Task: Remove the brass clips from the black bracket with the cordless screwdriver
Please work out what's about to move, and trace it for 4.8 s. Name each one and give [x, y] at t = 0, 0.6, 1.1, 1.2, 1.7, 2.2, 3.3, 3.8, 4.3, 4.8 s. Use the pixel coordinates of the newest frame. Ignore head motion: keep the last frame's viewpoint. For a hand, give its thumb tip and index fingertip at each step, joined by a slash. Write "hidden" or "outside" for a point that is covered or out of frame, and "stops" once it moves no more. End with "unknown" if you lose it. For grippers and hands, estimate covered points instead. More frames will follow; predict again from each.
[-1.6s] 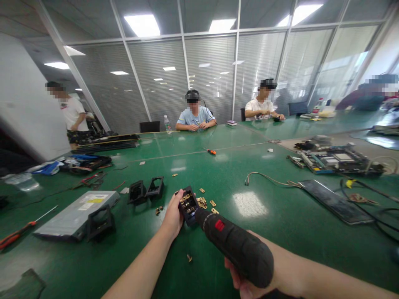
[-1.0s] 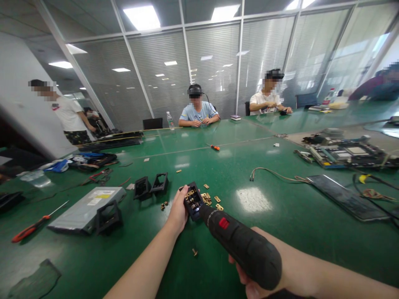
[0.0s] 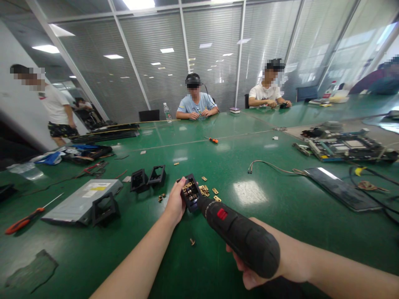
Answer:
right hand: outside/[248, 262] outside/[247, 263] outside/[242, 263] outside/[245, 264] outside/[241, 263] outside/[240, 262] outside/[246, 263] outside/[246, 263] outside/[246, 269] outside/[247, 266]

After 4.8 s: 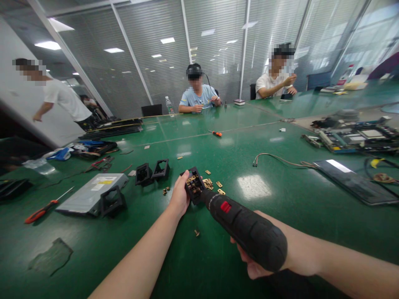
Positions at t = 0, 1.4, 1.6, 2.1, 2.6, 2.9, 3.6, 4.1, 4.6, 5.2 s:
left hand: [189, 170]/[195, 173] [197, 179]/[194, 175] [197, 180]/[194, 174] [199, 181]/[194, 175] [198, 175]/[195, 174] [192, 171]/[195, 174] [183, 169]/[197, 174] stops
right hand: outside/[251, 258] outside/[248, 254] outside/[251, 255] outside/[236, 265] outside/[227, 253] outside/[231, 252] outside/[232, 255] outside/[224, 245] stops

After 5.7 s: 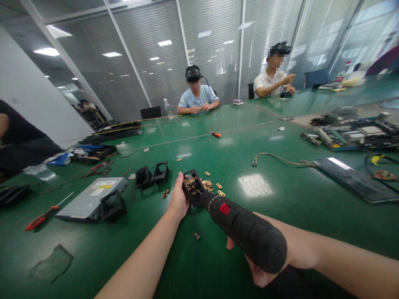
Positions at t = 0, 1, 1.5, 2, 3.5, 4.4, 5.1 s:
right hand: outside/[227, 247] outside/[226, 248] outside/[226, 247] outside/[228, 252] outside/[230, 250] outside/[241, 257] outside/[235, 253]

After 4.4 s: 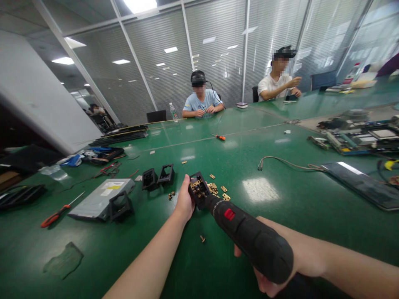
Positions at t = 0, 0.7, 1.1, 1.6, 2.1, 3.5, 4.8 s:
black cordless screwdriver: [250, 241] [252, 240] [252, 239] [251, 240] [251, 240] [249, 241] [259, 206]
right hand: outside/[247, 260] outside/[241, 256] outside/[247, 261] outside/[248, 261] outside/[246, 260] outside/[242, 261] [266, 241]/[240, 207]

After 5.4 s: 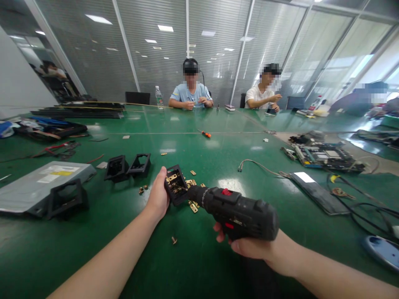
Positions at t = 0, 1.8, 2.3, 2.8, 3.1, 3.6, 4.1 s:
black cordless screwdriver: [238, 213] [236, 207] [232, 223] [222, 231] [220, 229] [221, 231] [221, 240]
right hand: [232, 252]/[214, 221] [243, 248]/[238, 238] [258, 298]/[243, 267] outside/[222, 267] outside/[222, 267] outside/[225, 273] outside/[206, 268]

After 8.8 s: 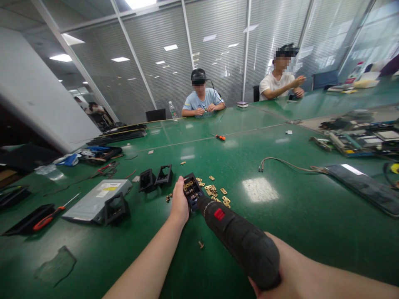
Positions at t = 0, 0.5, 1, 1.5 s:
right hand: outside/[232, 267] outside/[234, 273] outside/[236, 273] outside/[241, 274]

